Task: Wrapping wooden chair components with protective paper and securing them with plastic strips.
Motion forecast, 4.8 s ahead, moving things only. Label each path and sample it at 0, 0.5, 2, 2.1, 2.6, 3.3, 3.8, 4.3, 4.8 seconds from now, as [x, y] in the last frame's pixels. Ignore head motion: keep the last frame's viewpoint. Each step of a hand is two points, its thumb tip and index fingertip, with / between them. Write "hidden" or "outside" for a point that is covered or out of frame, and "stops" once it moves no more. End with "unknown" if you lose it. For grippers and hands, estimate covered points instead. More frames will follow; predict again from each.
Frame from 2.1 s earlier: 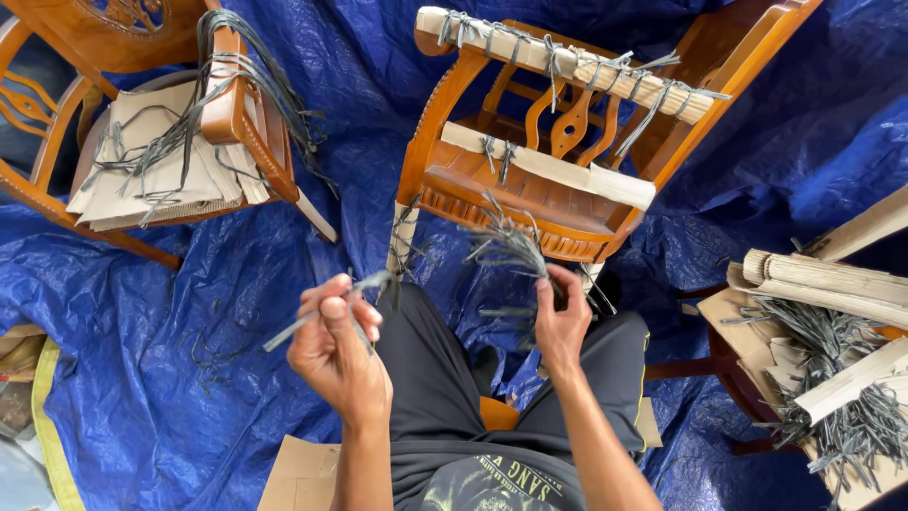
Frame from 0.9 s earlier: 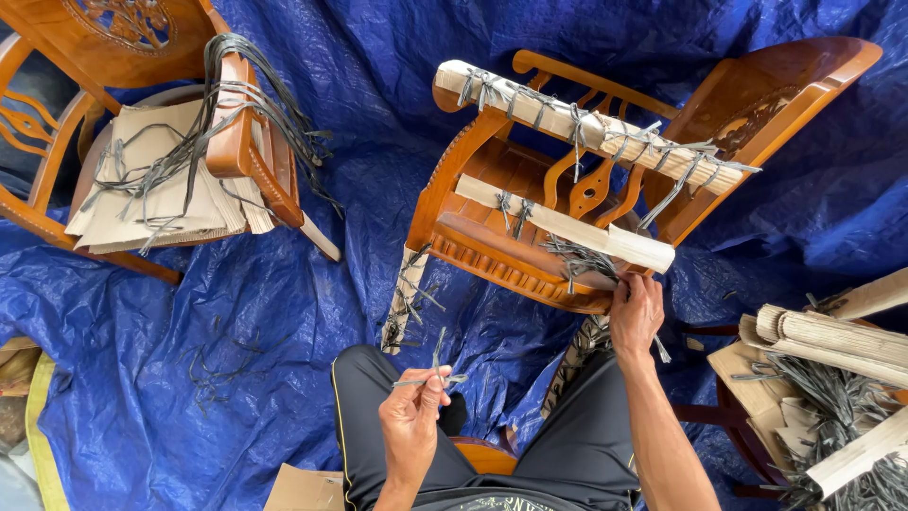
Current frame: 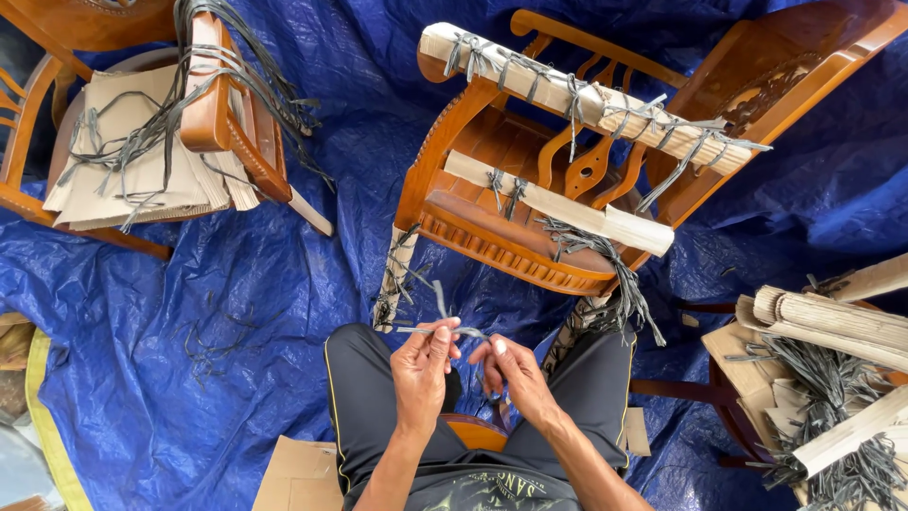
gray plastic tying strip: [451, 328] [469, 338] [477, 195] [480, 196] [496, 189] [487, 173] [458, 161] [457, 144] [458, 157]
left hand: [446, 331]/[458, 323] [478, 345]/[485, 333] [468, 187]/[467, 175] [472, 190]/[471, 174] [459, 188]/[452, 192] [464, 190]/[460, 188] [470, 181]/[462, 179] [464, 144]/[456, 144] [452, 177]/[450, 167]
right hand: [499, 340]/[474, 360] [490, 345]/[484, 364] [490, 165]/[478, 154] [493, 167]/[479, 158] [490, 145]/[486, 142] [486, 158]/[469, 148] [468, 158]/[467, 155] [463, 165]/[462, 160] [459, 158]/[467, 171]

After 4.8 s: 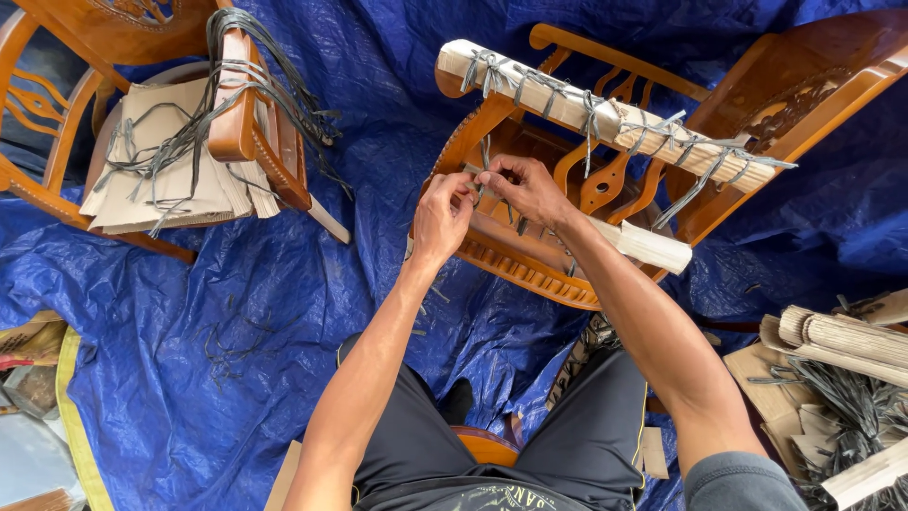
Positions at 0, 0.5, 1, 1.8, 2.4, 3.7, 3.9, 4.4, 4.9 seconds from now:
left hand: [472, 193]/[471, 183] [479, 179]/[474, 192] [471, 183]/[479, 200] [476, 175]/[492, 189] [467, 170]/[470, 181] [462, 208]/[460, 214] [457, 205]/[458, 211] [450, 200]/[452, 206] [455, 188]/[456, 194]
right hand: [481, 175]/[488, 187] [480, 184]/[488, 176] [479, 185]/[485, 178] [485, 172]/[485, 172] [486, 162]/[483, 163] [518, 144]/[520, 146] [515, 146]/[519, 150] [494, 158]/[524, 151] [485, 194]/[486, 182]

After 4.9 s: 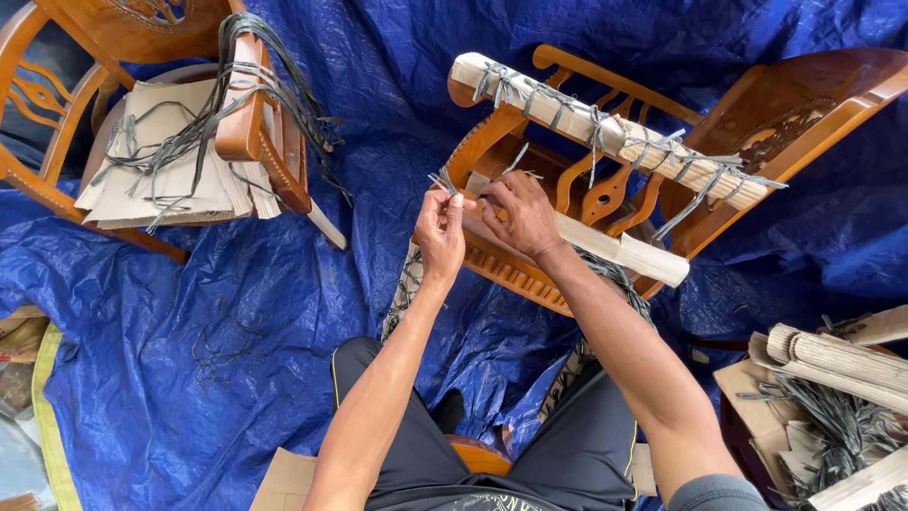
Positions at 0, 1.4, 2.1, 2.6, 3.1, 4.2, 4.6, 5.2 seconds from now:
gray plastic tying strip: [482, 194] [499, 188] [506, 179] [501, 173] [495, 177] [495, 185] [496, 184] [505, 173]
left hand: [459, 195]/[460, 201] [491, 185]/[496, 173] [494, 183]/[491, 180] [492, 180]/[490, 175] [491, 177]/[488, 172] [488, 190]/[481, 189] [475, 199]/[469, 195] [525, 408]/[537, 401]
right hand: [487, 203]/[490, 191] [497, 188]/[500, 185] [501, 175]/[506, 175] [500, 170]/[511, 171] [499, 182]/[504, 178] [505, 180]/[516, 186] [524, 173]/[534, 169] [607, 391]/[609, 385]

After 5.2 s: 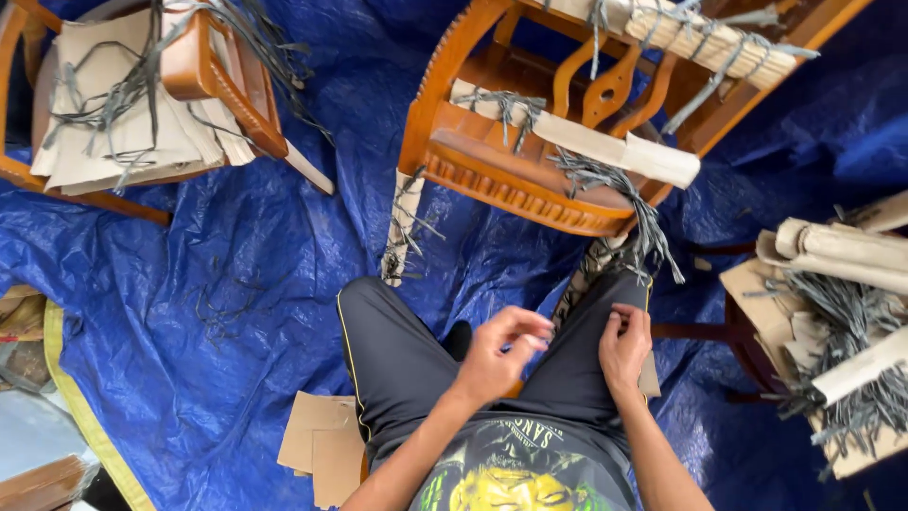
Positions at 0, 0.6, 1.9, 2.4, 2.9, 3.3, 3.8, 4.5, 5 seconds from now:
small bundle of gray plastic strips: [624, 192] [624, 192] [614, 259] [599, 286] [588, 287] [594, 286] [591, 293] [763, 354] [874, 332]
gray plastic tying strip: hidden hidden hidden hidden [558, 249] [557, 253] [550, 259] [496, 211] [595, 281]
left hand: [532, 339]/[543, 330] outside [517, 311]/[525, 306] [533, 276]/[536, 269] [593, 285]/[584, 275] [563, 266]/[551, 257] [564, 266]/[568, 261] [497, 211]/[497, 220] [600, 280]/[596, 280]
right hand: [614, 312]/[615, 306] [617, 321]/[618, 318] [613, 279]/[615, 271] [594, 312]/[593, 312] [582, 320]/[590, 312] [585, 321]/[593, 311] [580, 324]/[588, 319] [781, 345]/[779, 349] [779, 317]/[776, 303]

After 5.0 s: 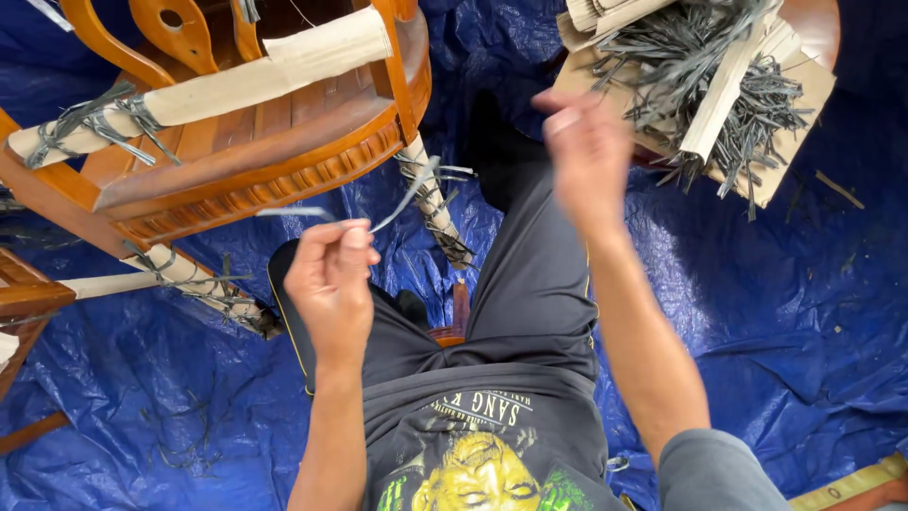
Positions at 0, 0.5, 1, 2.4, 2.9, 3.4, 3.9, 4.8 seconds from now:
gray plastic tying strip: [366, 227] [405, 181] [328, 135] hidden hidden hidden [322, 110] [322, 110]
left hand: [352, 232]/[353, 232] [333, 185]/[325, 170] [322, 78]/[310, 47] [318, 68]/[305, 46] [318, 69]/[306, 46] [334, 27]/[317, 2] outside outside
right hand: [565, 115]/[557, 101] [422, 183]/[411, 192] [365, 128]/[358, 133] unknown

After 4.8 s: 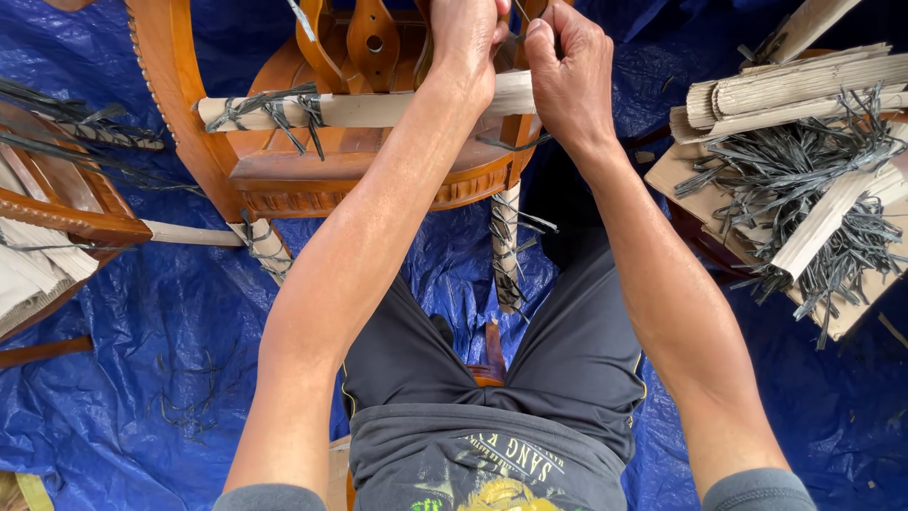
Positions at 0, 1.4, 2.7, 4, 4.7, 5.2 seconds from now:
gray plastic tying strip: [514, 145] [532, 188] [473, 175] [467, 170] [470, 162] [475, 160]
left hand: outside/[495, 2] [515, 181]/[536, 180] [454, 114]/[454, 80] [472, 75]/[475, 59] stops
right hand: [538, 21]/[546, 51] [502, 245]/[494, 236] [464, 120]/[452, 122] [483, 90]/[463, 97] [465, 111]/[468, 101] [466, 112]/[468, 99]

